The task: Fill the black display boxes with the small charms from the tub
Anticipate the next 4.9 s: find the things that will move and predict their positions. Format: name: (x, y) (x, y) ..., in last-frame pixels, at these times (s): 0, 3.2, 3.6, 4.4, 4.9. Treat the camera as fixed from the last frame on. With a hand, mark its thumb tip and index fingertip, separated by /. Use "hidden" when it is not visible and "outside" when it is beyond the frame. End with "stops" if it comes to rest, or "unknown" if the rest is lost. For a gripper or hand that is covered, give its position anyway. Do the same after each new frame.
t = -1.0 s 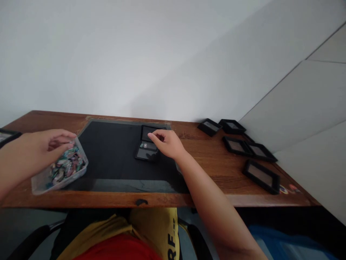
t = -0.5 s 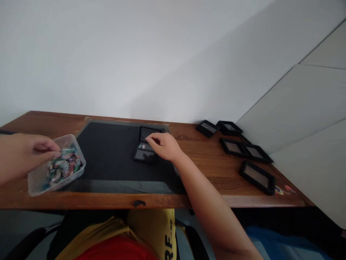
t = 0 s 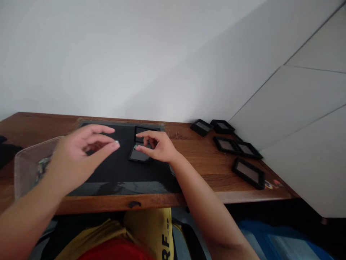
small pale charm: (117, 142) (142, 147) stops
small pale charm: hidden (88, 137) (137, 142) (146, 143) (147, 149)
left hand: (116, 142)/(110, 132) (90, 140)/(89, 137) (137, 142)/(137, 139) (132, 136)/(131, 133) (130, 137)/(132, 135)
right hand: (136, 148)/(135, 136) (142, 144)/(144, 142) (136, 145)/(136, 140) (146, 142)/(147, 146) (148, 147)/(148, 150)

